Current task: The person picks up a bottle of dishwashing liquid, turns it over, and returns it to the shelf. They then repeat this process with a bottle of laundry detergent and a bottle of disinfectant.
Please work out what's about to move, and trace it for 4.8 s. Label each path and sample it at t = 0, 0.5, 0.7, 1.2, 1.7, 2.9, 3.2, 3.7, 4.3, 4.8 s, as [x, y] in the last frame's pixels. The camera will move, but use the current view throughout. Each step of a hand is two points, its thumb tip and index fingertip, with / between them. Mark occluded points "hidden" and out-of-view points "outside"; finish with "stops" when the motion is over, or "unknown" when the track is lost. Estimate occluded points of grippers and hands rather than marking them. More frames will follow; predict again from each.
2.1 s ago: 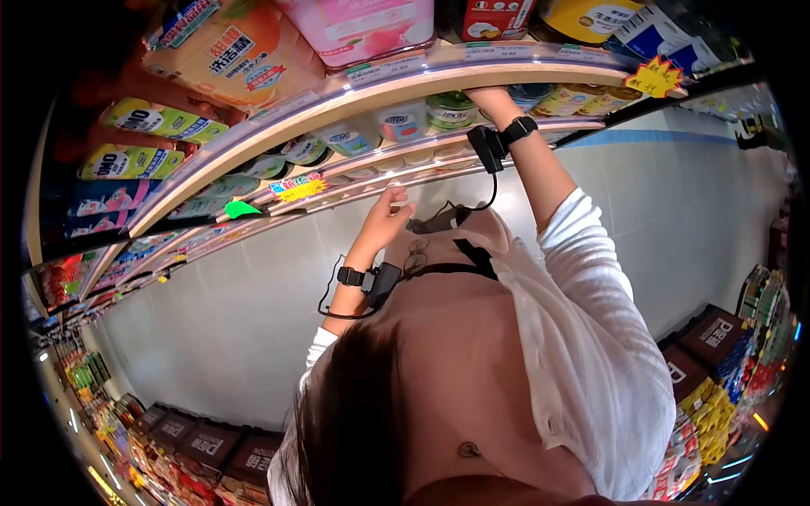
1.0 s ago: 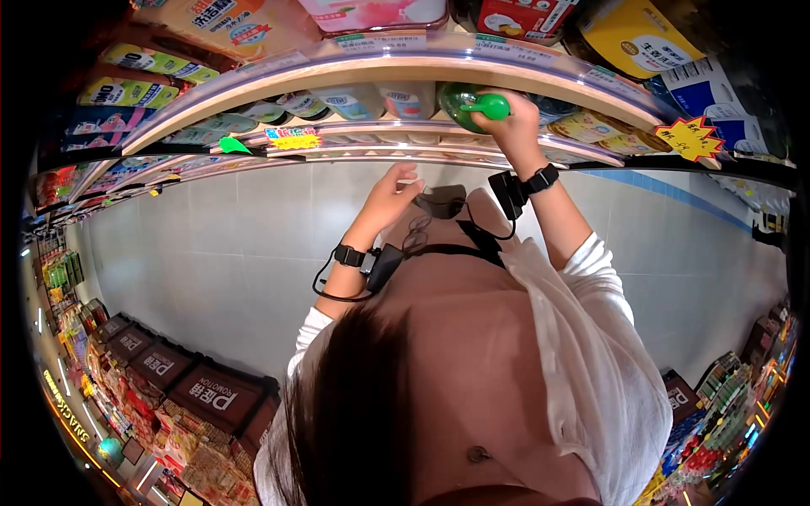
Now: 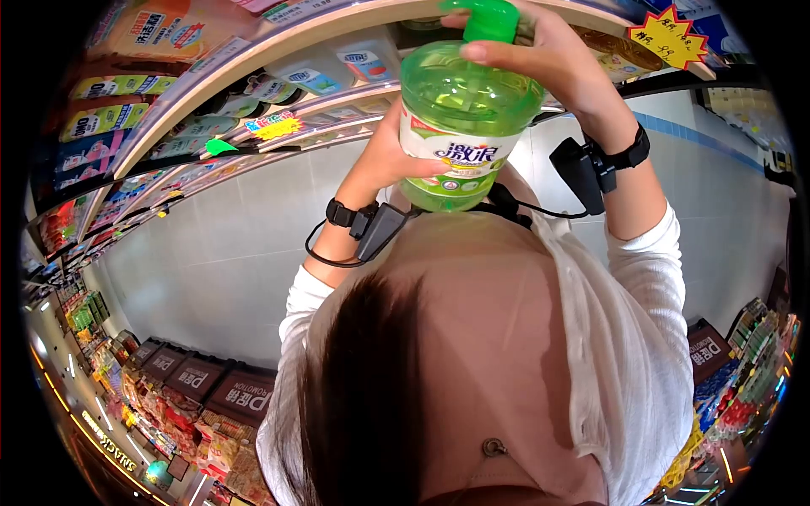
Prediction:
green dish soap pump bottle: [463, 120] [455, 123] [462, 124] [477, 135] [473, 150] [488, 133] [484, 137] [479, 138] [474, 128] [486, 126]
left hand: [450, 168]/[432, 86] [439, 148]/[433, 102] [467, 150]/[440, 100] [416, 139]/[416, 105] [375, 107]/[450, 88] [422, 108]/[400, 71] [428, 109]/[414, 64] [433, 103]/[414, 61] [469, 138]/[410, 61] [510, 176]/[461, 75]
right hand: [472, 53]/[462, 16] [510, 138]/[476, 82] [501, 129]/[478, 89] [531, 122]/[468, 104] [485, 125]/[424, 137] [547, 161]/[490, 119] [546, 165]/[481, 122] [540, 160]/[478, 122] [527, 173]/[473, 109] [534, 177]/[490, 95]

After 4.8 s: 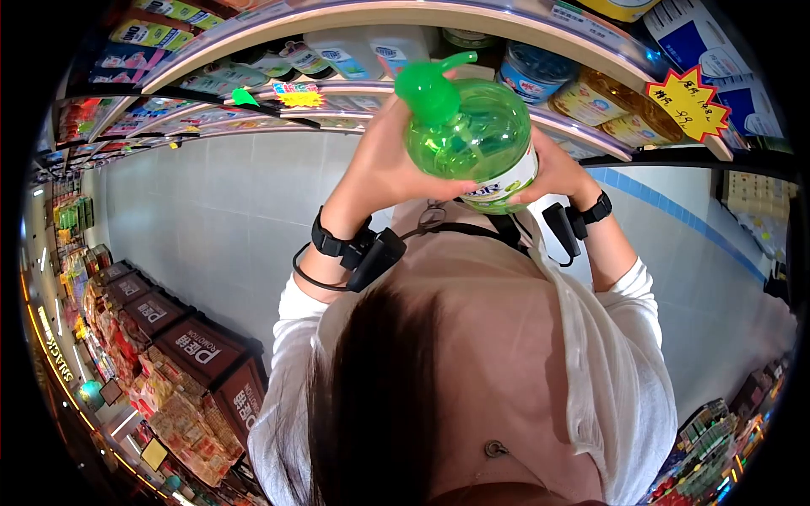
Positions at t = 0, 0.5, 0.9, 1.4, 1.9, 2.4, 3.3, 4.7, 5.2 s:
green dish soap pump bottle: [473, 139] [529, 109] [526, 67] [515, 49] [499, 48] [447, 29] [464, 40] hidden [202, 69]
left hand: [475, 186]/[455, 81] [475, 144]/[451, 72] [471, 97]/[464, 36] [468, 86]/[463, 43] [465, 86]/[465, 55] [467, 72]/[452, 45] [472, 30]/[467, 21] [478, 35]/[473, 26] [349, 129]/[356, 113]
right hand: [510, 203]/[491, 114] [480, 148]/[504, 73] [486, 76]/[489, 63] [476, 69]/[484, 56] [473, 66]/[485, 60] [475, 56]/[477, 74] [477, 49]/[486, 63] [471, 55]/[476, 61] [396, 65]/[436, 50]

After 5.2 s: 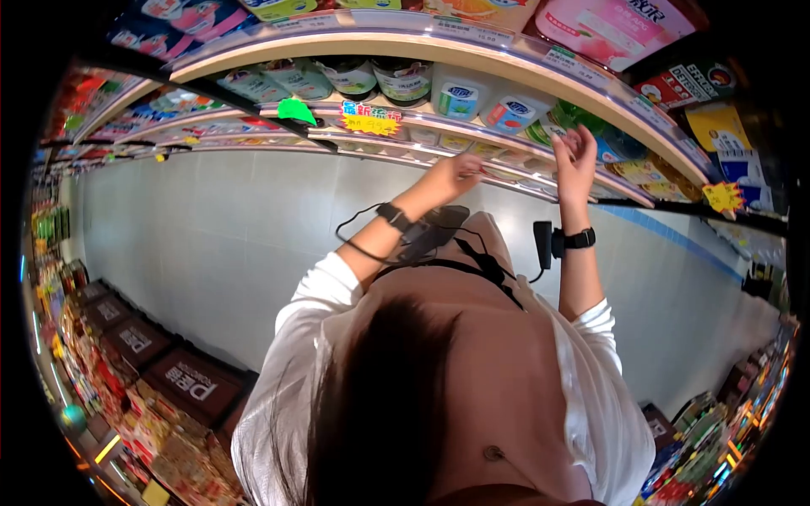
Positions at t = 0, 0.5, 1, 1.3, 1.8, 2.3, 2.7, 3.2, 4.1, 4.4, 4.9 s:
white pump bottle with red fruit label: [516, 110] [512, 111] [514, 110] [528, 130] [489, 188] [472, 184] [472, 183] [473, 173] [488, 174] [470, 159] [472, 171]
left hand: [478, 180]/[479, 162] [395, 181]/[400, 173] [405, 174]/[410, 166] [422, 169]/[426, 151] [437, 248]/[476, 184] [432, 232]/[467, 180] [431, 226]/[466, 178] [442, 223]/[464, 167] [400, 184]/[436, 162] [410, 199]/[402, 134] [392, 208]/[411, 154]
right hand: [556, 136]/[577, 127] [514, 82]/[531, 67] [510, 109]/[523, 104] [532, 127]/[545, 109] [526, 138]/[519, 137] [537, 130]/[524, 98] [536, 123]/[529, 89] [510, 83]/[495, 87] [593, 142]/[551, 106] [553, 125]/[536, 118] [553, 122]/[528, 111]

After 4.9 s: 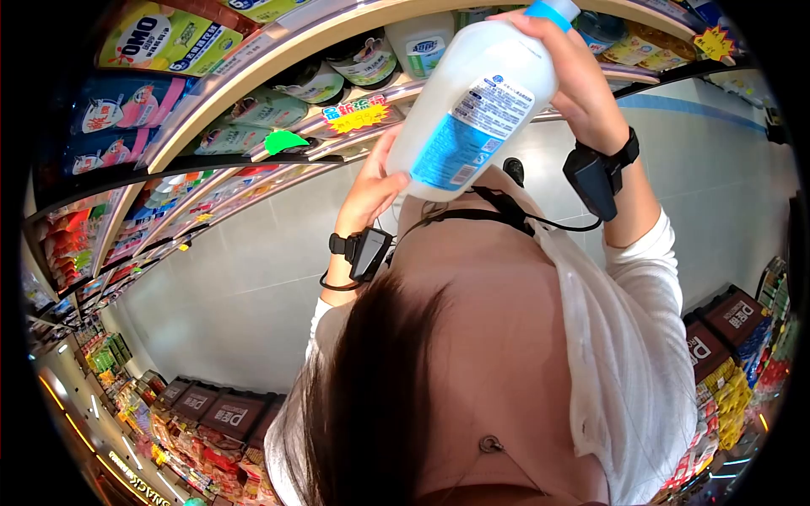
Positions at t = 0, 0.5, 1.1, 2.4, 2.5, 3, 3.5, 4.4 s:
white pump bottle with red fruit label: [473, 109] [469, 121] [464, 127] [504, 114] [512, 121] [510, 101] [523, 71] [503, 34]
left hand: [413, 180]/[407, 123] [446, 216]/[456, 145] [447, 222]/[462, 148] [445, 161]/[436, 116] [433, 155]/[445, 118] [474, 154]/[442, 105] [503, 103]/[477, 59] [498, 61]/[472, 39]
right hand: [523, 19]/[494, 22] [455, 4]/outside [441, 3]/[423, 11] [533, 54]/[525, 48] [559, 78]/[547, 58] [570, 64]/[563, 55] [528, 91]/[522, 64] [512, 47]/[494, 31]

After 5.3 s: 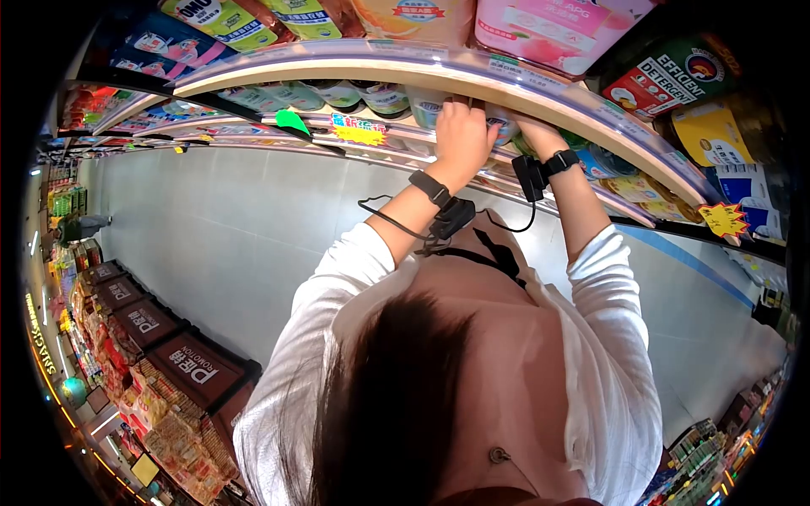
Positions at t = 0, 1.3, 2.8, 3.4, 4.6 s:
white pump bottle with red fruit label: [499, 124] [382, 124] stops
white pump bottle with green aloe label: [427, 108] [413, 114] [350, 196] [366, 182] [367, 183]
left hand: [494, 132]/[481, 108] [373, 190]/[377, 175] [303, 262]/[350, 209] [337, 245]/[345, 178] [331, 246]/[340, 187]
right hand: [499, 97]/[505, 85] [392, 115]/[405, 99] [315, 109]/[307, 111] [331, 108]/[343, 104] [330, 108]/[346, 78]

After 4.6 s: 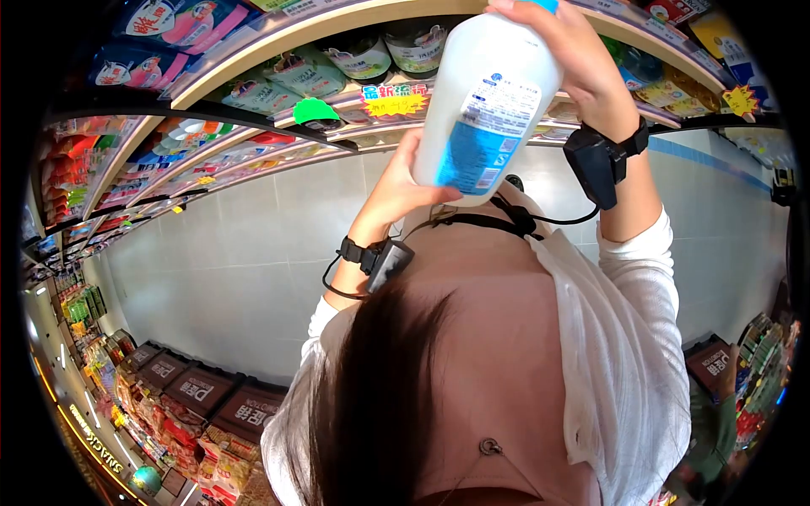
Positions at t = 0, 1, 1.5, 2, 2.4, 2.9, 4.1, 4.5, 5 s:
white pump bottle with green aloe label: [487, 111] [501, 121] [501, 108] [442, 154] [431, 129] [512, 132] [486, 47] [477, 46] [474, 49]
left hand: [459, 196]/[442, 132] [489, 211]/[490, 144] [481, 185]/[453, 126] [390, 159]/[427, 129] [398, 166]/[384, 128] [489, 172]/[470, 113] [506, 108]/[475, 79] [469, 134]/[457, 119] [466, 131]/[454, 117]
right hand: [505, 1]/outside [501, 33]/[488, 22] [523, 23]/[519, 30] [424, 139]/[435, 101] [438, 85]/[444, 61] [539, 117]/[543, 92] [477, 47]/[484, 31] [470, 27]/[471, 18] [476, 16]/[476, 1]

